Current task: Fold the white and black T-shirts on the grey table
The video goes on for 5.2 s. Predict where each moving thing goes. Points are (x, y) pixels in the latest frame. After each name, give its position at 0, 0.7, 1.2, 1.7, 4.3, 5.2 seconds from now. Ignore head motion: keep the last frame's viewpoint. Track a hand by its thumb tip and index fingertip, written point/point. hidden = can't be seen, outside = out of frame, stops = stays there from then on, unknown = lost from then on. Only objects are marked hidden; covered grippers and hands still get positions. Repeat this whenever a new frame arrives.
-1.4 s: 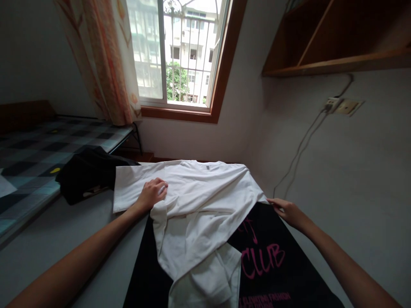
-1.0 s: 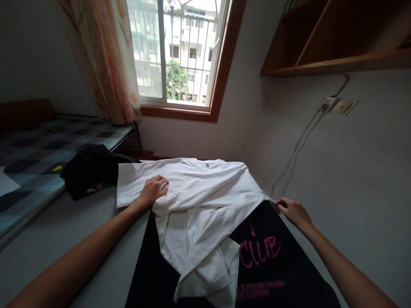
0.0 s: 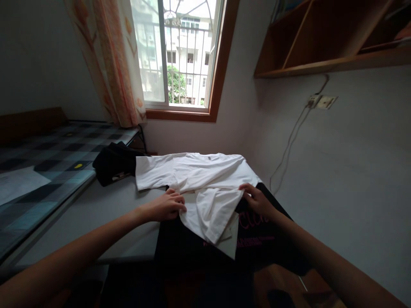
white T-shirt: (204, 187) (216, 197) (216, 197) (216, 201) (227, 236) (212, 203)
left hand: (177, 212)/(186, 215) (152, 203)/(153, 204) (154, 197)/(154, 198) (156, 216)/(166, 202) outside (194, 187)/(196, 180)
right hand: (241, 192)/(239, 192) (309, 205)/(311, 199) (303, 209)/(300, 206) unknown

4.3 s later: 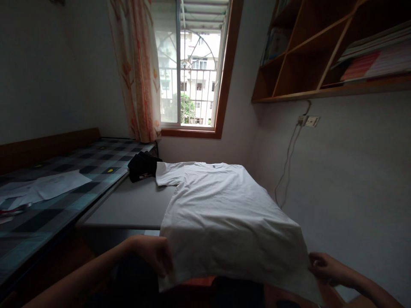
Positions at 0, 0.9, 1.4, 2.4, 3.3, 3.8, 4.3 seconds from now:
white T-shirt: (223, 214) (214, 196) (212, 191) (209, 193) (215, 197) (218, 201) (218, 201)
left hand: (164, 282)/(174, 272) (201, 186)/(202, 181) (198, 181)/(199, 176) (197, 182)/(198, 179) (194, 180)/(195, 182) (184, 183)/(185, 179) (147, 176)/(146, 163)
right hand: (308, 261)/(312, 266) (232, 179)/(232, 178) (229, 178)/(230, 176) (227, 178)/(229, 176) (226, 185)/(228, 181) (230, 190)/(232, 185) (230, 190)/(232, 185)

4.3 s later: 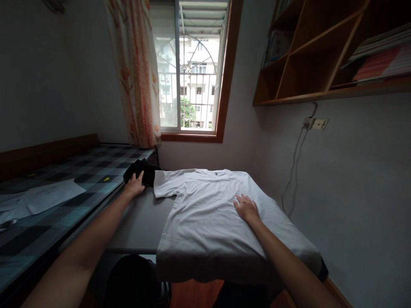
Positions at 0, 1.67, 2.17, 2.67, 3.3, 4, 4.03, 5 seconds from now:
white T-shirt: (223, 216) (223, 216) (223, 216) (223, 216) (223, 230) (223, 230) (223, 230) hidden
black Nike T-shirt: (141, 170) (138, 160) (142, 119) (208, 159) (216, 198) stops
left hand: (144, 186)/(143, 172) (120, 150)/(120, 146) (154, 110)/(155, 107) (195, 138)/(196, 137) (173, 193)/(174, 191) (160, 184)/(160, 181) (158, 182)/(158, 178) unknown

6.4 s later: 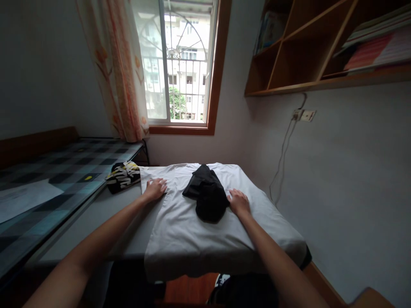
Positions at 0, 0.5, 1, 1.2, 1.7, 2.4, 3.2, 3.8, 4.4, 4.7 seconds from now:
black Nike T-shirt: (207, 193) (207, 193) (207, 193) (207, 193) (194, 197) (187, 197) (185, 196) stops
left hand: (164, 186)/(165, 182) (164, 187)/(166, 185) (163, 186)/(166, 185) (167, 187)/(170, 187) (182, 196)/(182, 183) (167, 181)/(169, 180) (164, 185)/(164, 187) (171, 194)/(178, 188) (165, 193)/(166, 180) (168, 189)/(169, 189)
right hand: (229, 195)/(229, 192) (229, 195)/(229, 192) (234, 192)/(232, 191) (229, 190)/(228, 190) (182, 190)/(179, 179) (205, 188)/(204, 189) (205, 189)/(204, 194) (196, 190)/(198, 190) (201, 190)/(201, 194) (202, 191)/(200, 194)

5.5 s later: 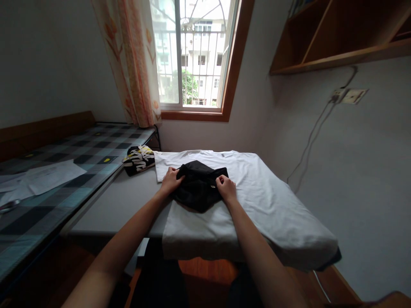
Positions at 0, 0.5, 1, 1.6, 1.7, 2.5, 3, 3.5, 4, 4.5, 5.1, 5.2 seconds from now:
black Nike T-shirt: (198, 185) (193, 187) (195, 189) (194, 190) (195, 190) (191, 189) (195, 189) stops
left hand: (184, 176)/(182, 173) (158, 160)/(160, 161) (183, 178)/(187, 167) (178, 173)/(178, 171) (176, 169)/(175, 168) (206, 184)/(219, 174) (208, 173)/(206, 170) (203, 181)/(206, 177) (200, 168)/(196, 169) (200, 169)/(198, 171) (196, 164)/(195, 166) (195, 164)/(195, 167)
right hand: (217, 179)/(216, 182) (237, 170)/(230, 176) (213, 176)/(217, 183) (225, 171)/(224, 182) (225, 170)/(225, 182) (228, 170)/(225, 180) (237, 169)/(235, 181) (234, 169)/(233, 181) (234, 170)/(230, 180) stops

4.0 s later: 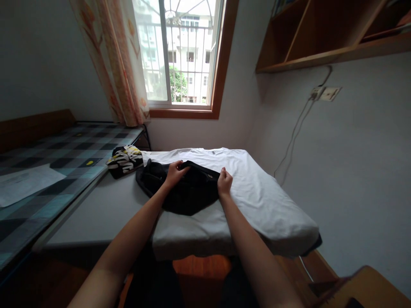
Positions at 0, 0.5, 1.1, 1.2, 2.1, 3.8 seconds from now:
black Nike T-shirt: (186, 187) (186, 187) (187, 186) (187, 186) (185, 187) (192, 149)
left hand: (190, 167)/(187, 168) (190, 168)/(188, 169) (186, 163)/(185, 165) (185, 163)/(185, 166) (176, 161)/(180, 161) unknown
right hand: (224, 166)/(221, 177) (225, 167)/(220, 176) (224, 167)/(219, 176) (223, 167)/(220, 176) (220, 169)/(216, 175) (256, 132)/(257, 129)

